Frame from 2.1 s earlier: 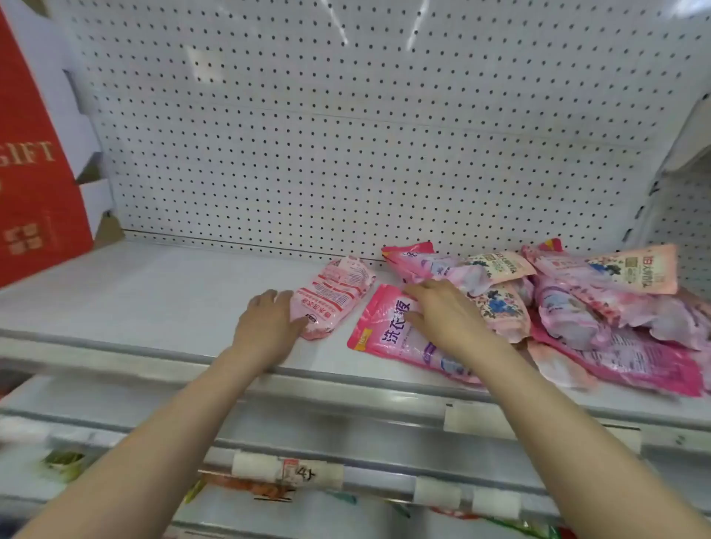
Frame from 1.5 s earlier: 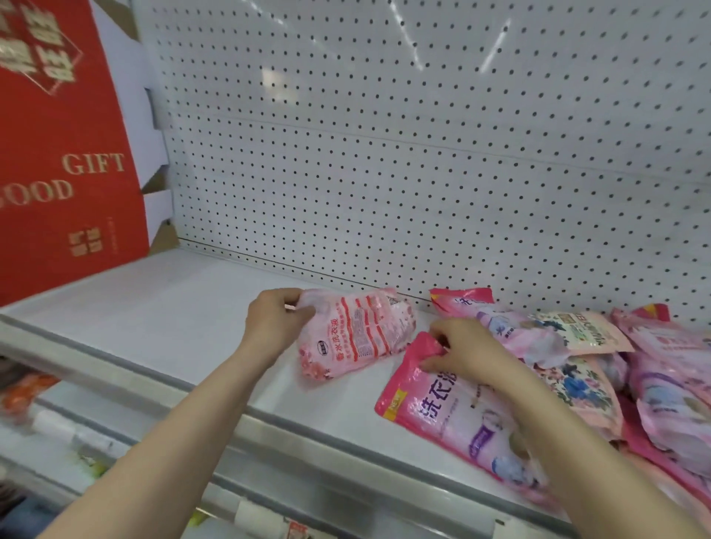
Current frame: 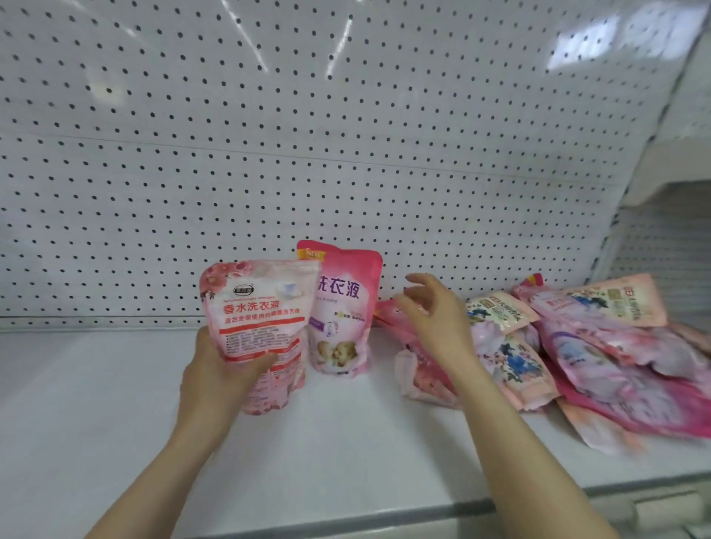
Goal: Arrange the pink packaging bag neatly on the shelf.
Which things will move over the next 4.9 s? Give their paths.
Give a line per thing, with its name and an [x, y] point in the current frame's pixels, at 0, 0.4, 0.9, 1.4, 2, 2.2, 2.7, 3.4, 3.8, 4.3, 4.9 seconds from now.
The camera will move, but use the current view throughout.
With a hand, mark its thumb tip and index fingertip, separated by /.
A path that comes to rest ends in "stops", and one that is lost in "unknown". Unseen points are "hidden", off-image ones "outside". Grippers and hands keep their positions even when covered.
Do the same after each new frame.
pale pink floral detergent pouch: [262, 331] [245, 273] stops
bright pink detergent pouch: hidden [458, 369] [437, 366] [469, 375] [470, 397] [413, 396] [289, 383] [285, 377] stops
bright pink detergent pouch: [405, 322] [436, 326] [483, 357] [476, 381] [509, 360] [481, 347] [374, 332] [387, 333] stops
peach illustrated detergent pouch: [497, 312] [497, 312] [497, 312] [497, 312] [497, 312] [497, 312] [497, 312] [472, 330] [463, 328] [497, 401] [384, 414]
peach illustrated detergent pouch: [519, 369] [519, 369] [519, 369] [519, 369] [519, 369] [519, 369] [519, 369] [519, 369] [519, 369] [519, 338] [505, 352]
left hand: [275, 353]/[240, 327] [347, 357]/[352, 336] [438, 332]/[392, 320] [464, 360]/[439, 327] [438, 361]/[446, 354] [376, 353]/[384, 345] [237, 370]/[241, 363] [383, 456]/[363, 397] [478, 386]/[471, 379] [519, 383]/[482, 355] [385, 395]/[384, 388]
right hand: [394, 295]/[403, 280] [478, 341]/[477, 339] [544, 346]/[568, 373] [495, 360]/[485, 350] [537, 329]/[539, 300] [512, 322]/[522, 294] [400, 304]/[405, 289] [482, 354]/[477, 314] [471, 350]/[468, 325] [536, 336]/[514, 328] [505, 319]/[503, 308]

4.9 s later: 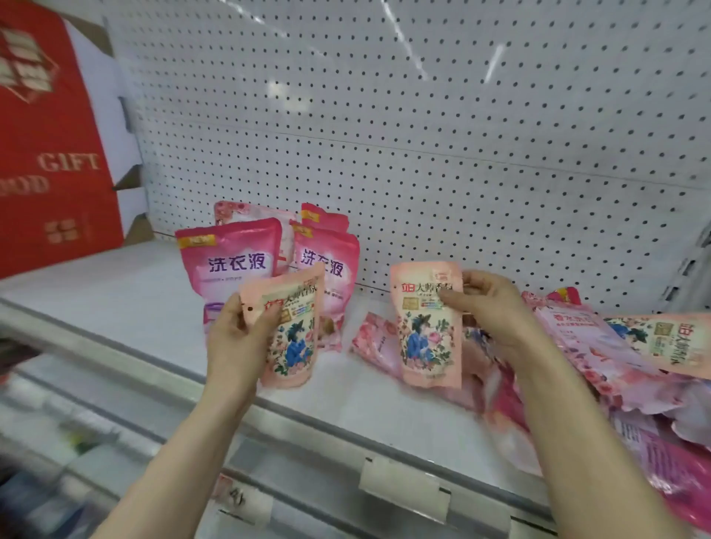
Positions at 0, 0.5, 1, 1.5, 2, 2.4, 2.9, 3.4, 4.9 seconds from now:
peach illustrated detergent pouch: [287, 328] [268, 320] stops
peach illustrated detergent pouch: [428, 325] [360, 332] [359, 332] [359, 332] [359, 332] [348, 340] [324, 321] [322, 315] [322, 315]
pale pink floral detergent pouch: [383, 347] [383, 347] [383, 347] [404, 347] [477, 341] [435, 313] [385, 282] [387, 237] [387, 237]
peach illustrated detergent pouch: hidden [473, 341] [473, 341] [473, 341] [473, 341] [473, 341] [473, 341] [474, 339] [390, 359]
pale pink floral detergent pouch: [594, 356] [594, 356] [594, 356] [594, 356] [594, 356] [594, 356] [594, 356] [562, 335] [498, 302]
left hand: [277, 306]/[271, 297] [258, 295]/[250, 292] [335, 315]/[338, 282] [448, 377]/[448, 375] [476, 294]/[478, 271] [341, 307]/[346, 262] [323, 299]/[333, 280] [459, 339]/[453, 314] [374, 339]/[377, 325]
right hand: [439, 295]/[439, 284] [377, 317]/[379, 312] [473, 309]/[468, 304] [520, 365]/[523, 378] [518, 313]/[521, 316] [445, 255]/[451, 261] [397, 241]/[400, 247] [558, 346]/[568, 341] [513, 244]/[514, 236]

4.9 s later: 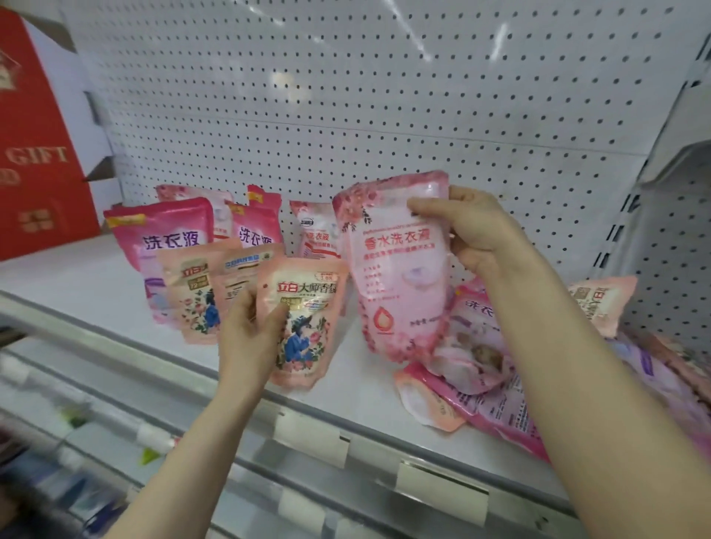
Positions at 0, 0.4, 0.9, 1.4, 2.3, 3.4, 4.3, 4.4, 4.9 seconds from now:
peach illustrated detergent pouch: [301, 322] [254, 322] [283, 308] [289, 281] [289, 281] [289, 281] [289, 281] [289, 281] hidden
pale pink floral detergent pouch: [398, 267] [331, 277] [346, 251] stops
bright pink detergent pouch: [475, 339] [475, 339] [475, 339] [475, 339] [488, 344] [428, 316] [331, 304] [337, 301] [299, 306]
peach illustrated detergent pouch: [600, 304] [600, 304] [600, 304] [600, 304] [598, 298] [483, 253] [389, 300] stops
left hand: [282, 303]/[280, 290] [237, 308]/[229, 305] [266, 309]/[256, 289] [294, 334]/[298, 299] [464, 327]/[449, 312] [398, 296]/[375, 276] [311, 290]/[299, 267] [318, 304]/[299, 268] [302, 326]/[277, 298]
right hand: [404, 211]/[411, 204] [355, 239]/[359, 232] [306, 259]/[308, 260] [360, 256]/[360, 251] [517, 285]/[521, 286] [507, 226]/[506, 232] [396, 268]/[400, 269] [398, 266]/[401, 269] [398, 264]/[400, 276]

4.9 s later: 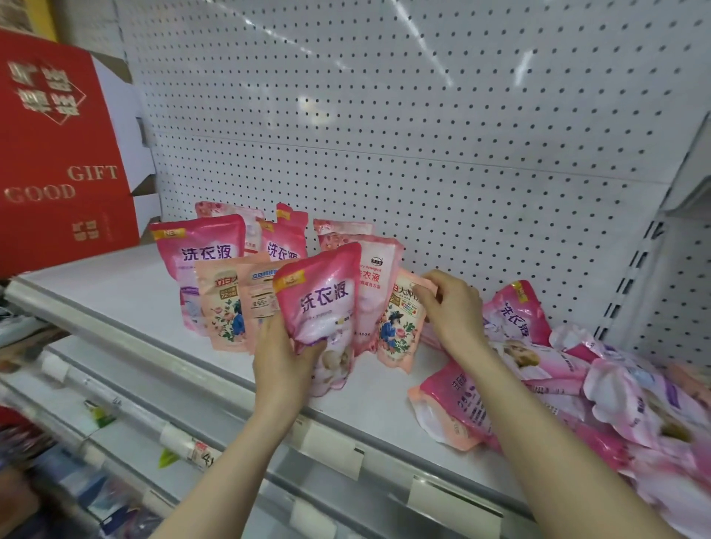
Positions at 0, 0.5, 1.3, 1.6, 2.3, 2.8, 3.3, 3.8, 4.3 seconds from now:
bright pink detergent pouch: [322, 319] [329, 310] [346, 307] stops
peach illustrated detergent pouch: [403, 319] [405, 302] stops
bright pink detergent pouch: [467, 400] [467, 400] [530, 428] [521, 417] [446, 316] [440, 314] [426, 321] [413, 315] [413, 322]
peach illustrated detergent pouch: [441, 422] [441, 422] [441, 422] [419, 429] [361, 371] [357, 339] [357, 335] stops
bright pink detergent pouch: hidden hidden hidden hidden hidden hidden [490, 337] [461, 350] [449, 382]
left hand: [324, 338]/[302, 310] [322, 344]/[290, 302] [470, 384]/[451, 327] [463, 373]/[414, 312] [354, 359]/[346, 344] [356, 354]/[329, 317] [421, 376]/[385, 316] [414, 343]/[397, 282] [404, 355]/[394, 305]
right hand: [418, 283]/[419, 294] [417, 292]/[424, 277] [502, 360]/[497, 331] [483, 354]/[486, 345] [459, 278]/[465, 276] [465, 282]/[459, 301] [483, 249]/[454, 285] [465, 346]/[451, 340] [466, 328]/[455, 315]

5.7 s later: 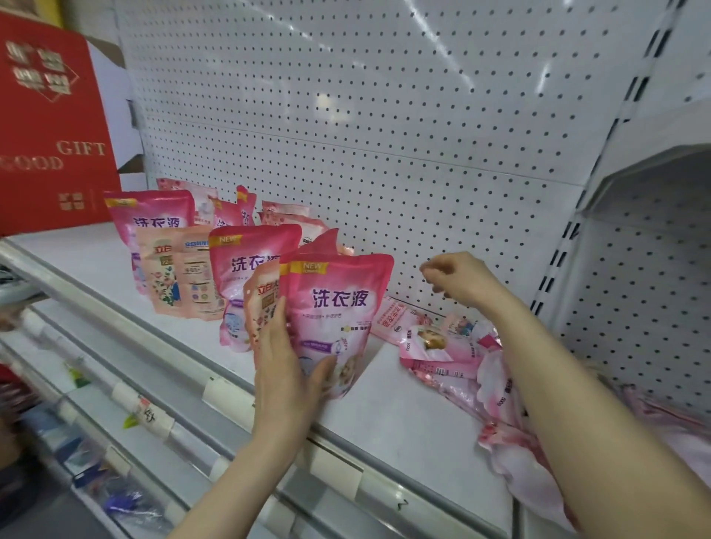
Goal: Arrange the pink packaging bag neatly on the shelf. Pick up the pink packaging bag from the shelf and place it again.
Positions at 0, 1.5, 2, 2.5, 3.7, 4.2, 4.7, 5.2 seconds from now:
pale pink floral detergent pouch: [397, 321] [391, 303] [392, 297] [407, 249] stops
bright pink detergent pouch: [442, 347] [442, 347] [442, 347] [470, 377] [443, 408] [434, 358] [396, 333] [398, 342]
left hand: [334, 357]/[280, 294] [340, 289]/[327, 248] [333, 267]/[339, 246] [456, 355]/[467, 327] [437, 390]/[437, 354] [401, 334]/[401, 290] [304, 287]/[318, 246] [504, 394]/[522, 362]
right hand: [425, 271]/[418, 270] [408, 250]/[399, 244] [418, 251]/[415, 233] [493, 414]/[508, 376] [518, 408]/[535, 362] [455, 293]/[457, 307] [386, 274]/[397, 277] outside

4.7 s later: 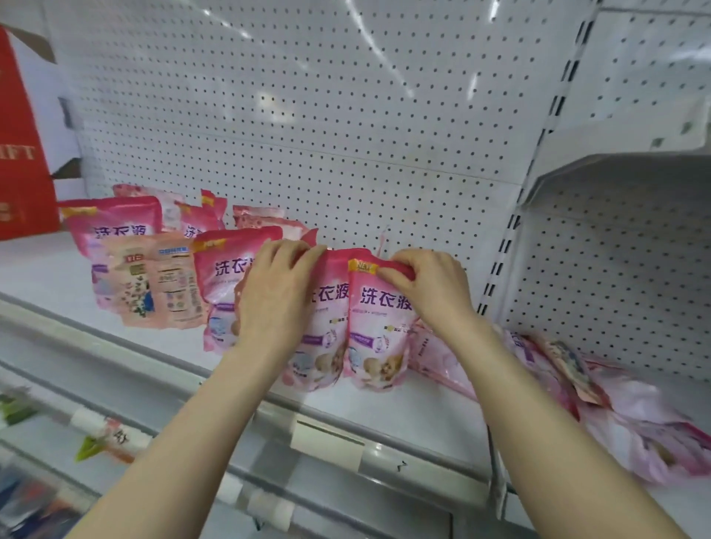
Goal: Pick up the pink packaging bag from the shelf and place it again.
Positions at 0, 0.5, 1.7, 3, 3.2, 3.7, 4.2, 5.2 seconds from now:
peach illustrated detergent pouch: [567, 367] [567, 367] [577, 372] [684, 381] outside outside outside outside
pale pink floral detergent pouch: [633, 395] [633, 395] outside outside outside outside stops
bright pink detergent pouch: [650, 445] [650, 445] [650, 445] [650, 445] [650, 445] outside [691, 452] outside
left hand: [300, 285]/[311, 246] [480, 362]/[493, 334] [606, 411]/[586, 393] [685, 323]/[704, 324] outside outside [669, 408]/[676, 415] outside
right hand: [375, 268]/[383, 270] [655, 403]/[654, 367] outside outside outside outside outside outside

